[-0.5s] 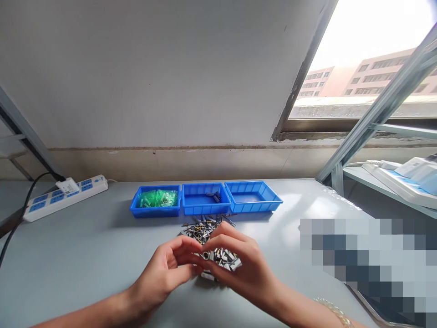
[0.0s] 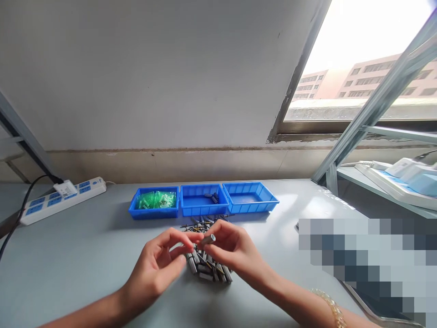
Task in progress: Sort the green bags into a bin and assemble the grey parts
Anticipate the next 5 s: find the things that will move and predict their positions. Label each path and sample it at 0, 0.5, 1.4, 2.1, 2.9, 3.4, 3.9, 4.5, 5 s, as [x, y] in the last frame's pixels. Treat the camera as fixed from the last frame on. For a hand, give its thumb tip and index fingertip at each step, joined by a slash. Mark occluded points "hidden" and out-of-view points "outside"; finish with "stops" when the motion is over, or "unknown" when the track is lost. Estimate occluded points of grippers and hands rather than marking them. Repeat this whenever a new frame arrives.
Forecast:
grey metal sleeve: [208, 241] [209, 198] hidden hidden hidden hidden hidden hidden hidden
grey metal sleeve: hidden hidden [202, 246] [207, 236] hidden hidden hidden hidden hidden
grey metal sleeve: hidden hidden hidden hidden hidden [196, 250] [201, 250] [206, 245] [211, 198]
left hand: [185, 256]/[188, 254] [178, 231]/[185, 233] [209, 255]/[204, 256] [185, 244]/[193, 239] [182, 242]/[188, 250] [192, 251]/[195, 255] [201, 259]/[207, 254] [190, 255]/[199, 243] [182, 244]/[194, 241]
right hand: [203, 244]/[207, 244] [213, 203]/[207, 199] [201, 250]/[199, 250] [202, 241]/[206, 238] [216, 206]/[210, 210] [197, 254]/[198, 260] [202, 249]/[200, 251] [201, 248]/[203, 244] [212, 201]/[206, 199]

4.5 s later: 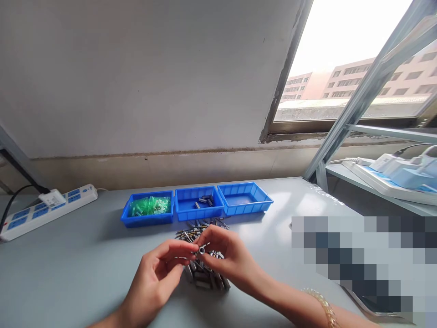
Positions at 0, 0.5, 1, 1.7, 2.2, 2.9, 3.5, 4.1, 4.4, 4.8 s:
grey metal sleeve: [201, 251] [206, 201] hidden hidden hidden hidden hidden hidden hidden hidden
grey metal sleeve: hidden [203, 284] [203, 284] [203, 284] [205, 299] [196, 271] [201, 261] [206, 197] hidden hidden
left hand: [185, 264]/[194, 250] [177, 252]/[189, 248] [184, 279]/[192, 284] [186, 274]/[192, 288] [203, 294]/[210, 307] [200, 276]/[198, 279] [190, 267]/[192, 264] [183, 263]/[192, 263] [187, 271]/[195, 270] [191, 265]/[193, 266]
right hand: [197, 255]/[199, 251] [207, 204]/[200, 203] [214, 229]/[208, 232] [231, 304]/[237, 290] [221, 282]/[233, 284] [200, 274]/[199, 278] [196, 268]/[204, 264] [208, 202]/[202, 199] [206, 219]/[199, 218] [196, 270]/[199, 271]

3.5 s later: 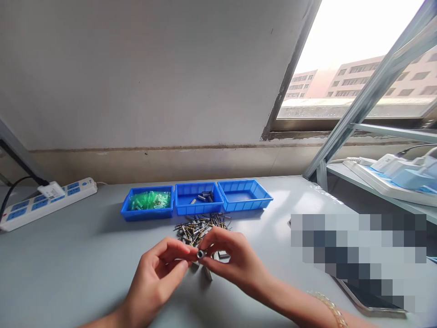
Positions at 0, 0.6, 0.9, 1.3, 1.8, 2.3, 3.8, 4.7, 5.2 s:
grey metal sleeve: [200, 255] [206, 193] hidden hidden hidden hidden hidden hidden hidden
grey metal sleeve: hidden [193, 262] [193, 261] [194, 257] [197, 264] [205, 232] hidden hidden hidden
grey metal sleeve: hidden hidden hidden hidden hidden [183, 253] [202, 271] [209, 200] hidden
left hand: [189, 260]/[191, 257] [182, 256]/[192, 257] [186, 264]/[194, 263] [190, 259]/[192, 259] [197, 267]/[197, 261] [177, 248]/[187, 245] [206, 280]/[203, 273] [174, 239]/[182, 236] [200, 278]/[212, 281]
right hand: [196, 261]/[203, 258] [208, 197]/[203, 194] [206, 214]/[199, 213] [195, 263]/[198, 264] [196, 266]/[194, 267] [202, 235]/[201, 233] [193, 280]/[203, 277] [209, 201]/[202, 200] [213, 221]/[207, 225]

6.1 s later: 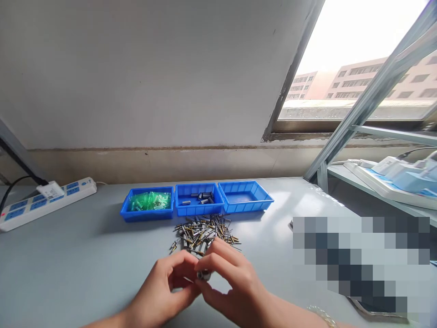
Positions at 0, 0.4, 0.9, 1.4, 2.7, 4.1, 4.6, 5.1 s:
grey metal sleeve: [203, 274] [203, 264] [204, 230] hidden hidden hidden hidden hidden
grey metal sleeve: hidden hidden hidden [225, 256] hidden [230, 256] [211, 255] [206, 283]
left hand: [204, 286]/[204, 282] [197, 279]/[195, 263] [177, 258]/[188, 257] [185, 264]/[199, 267] [186, 274]/[183, 284] [186, 277]/[199, 284] [198, 292]/[206, 257] [198, 322]/[216, 282]
right hand: [202, 272]/[198, 279] [199, 265]/[203, 268] [206, 233]/[201, 232] [212, 221]/[205, 222] [206, 268]/[202, 264] [236, 258]/[236, 261] [217, 259]/[212, 261] [203, 288]/[207, 287]

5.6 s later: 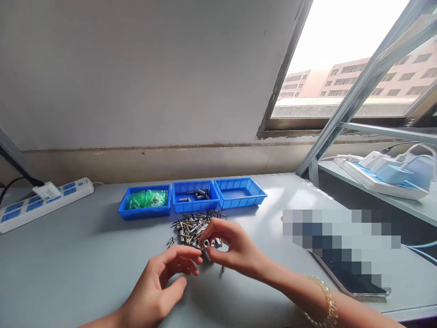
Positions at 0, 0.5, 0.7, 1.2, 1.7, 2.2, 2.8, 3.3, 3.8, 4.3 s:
grey metal sleeve: hidden [212, 253] [212, 253] [212, 253] [207, 254] [208, 254] [197, 269] [197, 254] hidden hidden
left hand: [185, 284]/[201, 261] [182, 281]/[198, 275] [188, 291]/[205, 292] [190, 288]/[204, 294] [189, 289]/[204, 295] [189, 286]/[202, 289] [190, 316]/[215, 274] [183, 285]/[198, 253] [174, 272]/[191, 256] [175, 259]/[187, 252]
right hand: [208, 247]/[205, 244] [214, 236]/[208, 235] [230, 273]/[226, 276] [216, 242]/[212, 245] [213, 256]/[220, 267] [210, 250]/[210, 257] [191, 275]/[187, 273] [198, 256]/[200, 263] [202, 215]/[194, 213] [206, 258]/[200, 262]

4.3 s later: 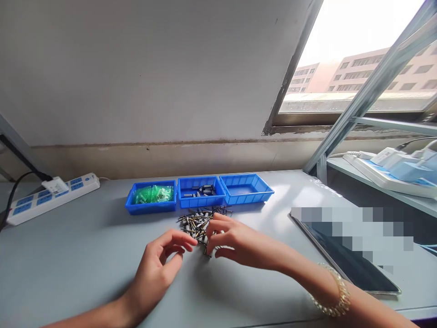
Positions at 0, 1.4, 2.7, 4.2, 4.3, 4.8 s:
grey metal sleeve: [208, 250] [209, 240] hidden hidden hidden hidden
left hand: [184, 253]/[195, 246] [190, 282]/[205, 242] [197, 295]/[218, 295] [196, 276]/[203, 244] [194, 278]/[207, 250] [191, 274]/[204, 250]
right hand: [214, 252]/[208, 256] [208, 242]/[208, 245] [224, 237]/[223, 243] [211, 247]/[211, 244] [207, 250]/[210, 244] [219, 198]/[213, 191]

